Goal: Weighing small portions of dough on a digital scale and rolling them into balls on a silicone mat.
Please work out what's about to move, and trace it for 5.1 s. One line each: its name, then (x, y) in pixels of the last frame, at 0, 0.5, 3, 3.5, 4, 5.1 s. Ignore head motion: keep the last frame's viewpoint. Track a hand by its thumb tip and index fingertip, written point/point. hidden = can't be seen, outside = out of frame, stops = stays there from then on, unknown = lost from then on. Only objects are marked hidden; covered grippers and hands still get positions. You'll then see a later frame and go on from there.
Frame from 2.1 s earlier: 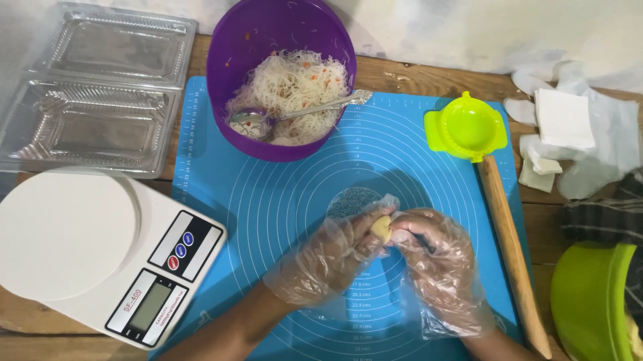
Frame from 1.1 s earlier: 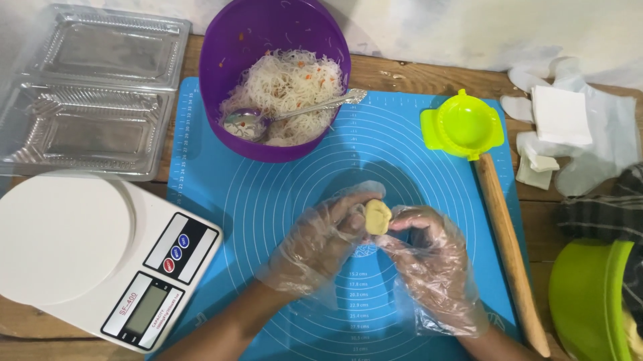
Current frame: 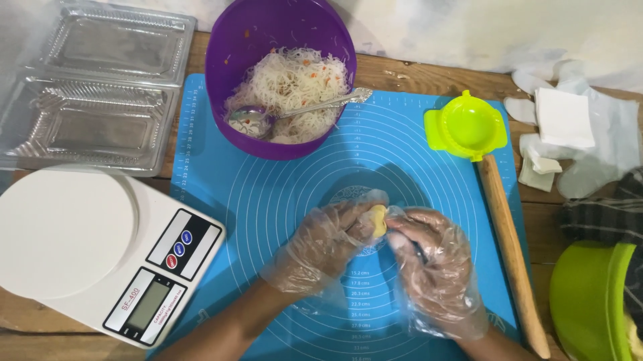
small pale yellow dough ball: (378, 221) (384, 227) (374, 224) (383, 227) (375, 231) (383, 237)
left hand: (374, 227)/(381, 209) (366, 234)/(388, 219) (384, 244)/(382, 208) (381, 228)/(388, 236) (381, 218)/(385, 258) (384, 256)/(393, 218)
right hand: (397, 242)/(391, 221) (390, 235)/(397, 220) (386, 242)/(387, 223) (403, 256)/(411, 216) (393, 239)/(391, 227) (401, 240)/(396, 229)

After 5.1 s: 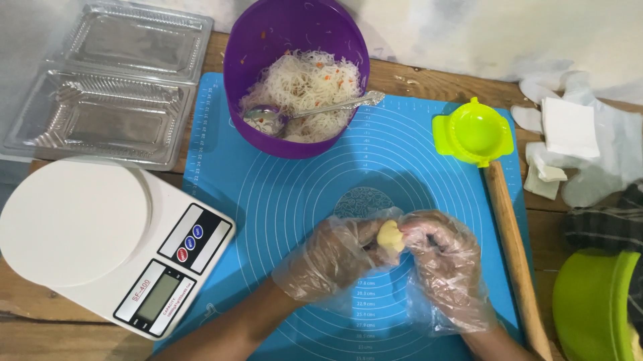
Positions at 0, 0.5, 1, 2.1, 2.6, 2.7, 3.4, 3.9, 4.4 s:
left hand: (391, 255)/(400, 219) (382, 238)/(387, 238) (384, 226)/(398, 208) (344, 222)/(362, 223) (361, 233)/(370, 227) (353, 232)/(385, 223) (338, 224)/(352, 224) (370, 244)/(372, 237) (351, 223)/(361, 226)
right hand: (408, 240)/(403, 229) (391, 247)/(402, 224) (413, 244)/(402, 230) (408, 263)/(411, 230) (399, 249)/(399, 228) (391, 255)/(402, 239) (385, 252)/(397, 233) (397, 240)/(401, 230) (395, 243)/(398, 226)

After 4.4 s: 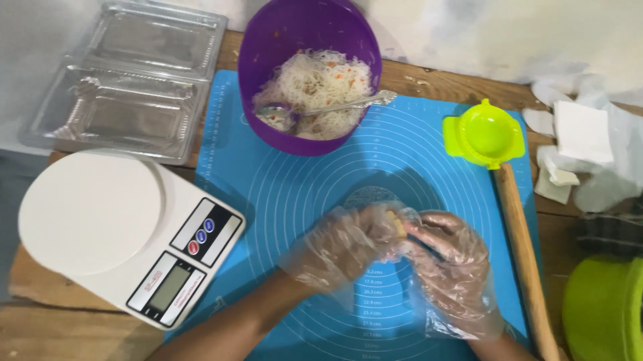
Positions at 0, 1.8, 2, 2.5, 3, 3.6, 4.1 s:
small pale yellow dough ball: (397, 226) (394, 241) (404, 230) (398, 228) (389, 230) (404, 219) (403, 219)
left hand: (362, 221)/(373, 224) (358, 222)/(381, 245) (374, 225)/(399, 203) (402, 244)/(403, 208) (396, 238)/(394, 216) (399, 231)/(394, 204) (389, 228)/(382, 214)
right hand: (407, 242)/(411, 225) (409, 239)/(403, 232) (423, 231)/(417, 222) (421, 251)/(424, 223) (420, 239)/(413, 217) (416, 235)/(417, 212) (401, 248)/(412, 204)

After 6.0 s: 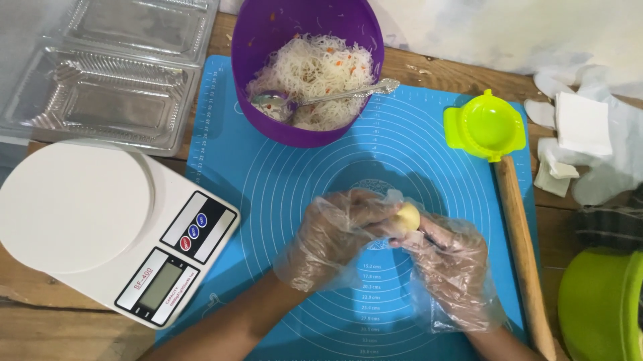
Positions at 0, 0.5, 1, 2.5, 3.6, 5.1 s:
small pale yellow dough ball: (407, 218) (400, 224) (404, 214) (395, 219) (396, 217) (397, 206)
left hand: (355, 219)/(381, 205) (393, 221)/(391, 216) (370, 220)/(376, 200) (391, 215)/(385, 195) (397, 220)/(393, 189) (400, 215)/(394, 192)
right hand: (425, 248)/(428, 225) (387, 241)/(389, 226) (404, 241)/(414, 215) (399, 241)/(408, 201) (460, 218)/(412, 191) (406, 208)/(410, 193)

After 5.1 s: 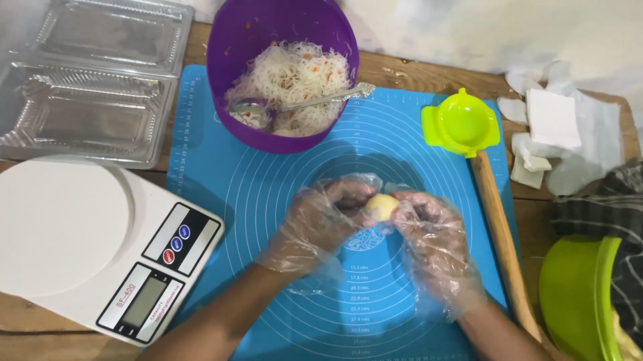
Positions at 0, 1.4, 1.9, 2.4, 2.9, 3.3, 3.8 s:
small pale yellow dough ball: (381, 208) (382, 215) (384, 217) (379, 223) (383, 218) (384, 222) (377, 233)
left hand: (383, 216)/(376, 194) (391, 230)/(386, 204) (386, 234)/(382, 210) (375, 222)/(380, 215) (378, 230)/(379, 209) (383, 230)/(379, 200) (381, 223)/(381, 210)
right hand: (390, 209)/(393, 193) (387, 226)/(387, 202) (389, 235)/(392, 204) (389, 236)/(391, 210) (383, 245)/(391, 210) (390, 236)/(392, 211) (389, 237)/(389, 203)

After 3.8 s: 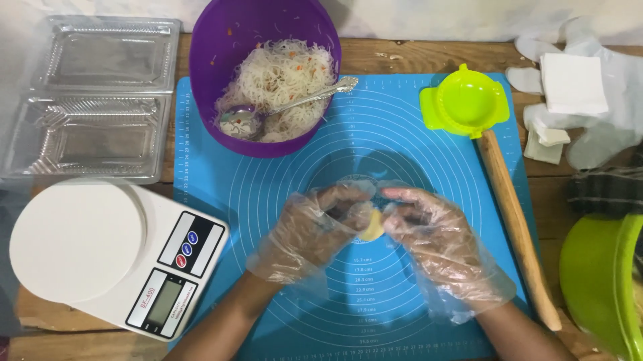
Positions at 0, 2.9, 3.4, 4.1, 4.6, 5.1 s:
small pale yellow dough ball: (371, 225) hidden hidden (360, 249) stops
wooden rolling pin: (517, 230) (473, 258) (379, 252) (380, 245) (376, 257) (371, 268)
left hand: (370, 215)/(371, 202) (372, 283)/(373, 242) (313, 199)/(330, 178) (351, 213)/(337, 171) (343, 235)/(332, 187) (335, 237)/(321, 192)
right hand: (386, 227)/(385, 192) (483, 288)/(485, 260) (406, 258)/(395, 240) (416, 231)/(415, 182) (417, 241)/(411, 214) (411, 263)/(413, 216)

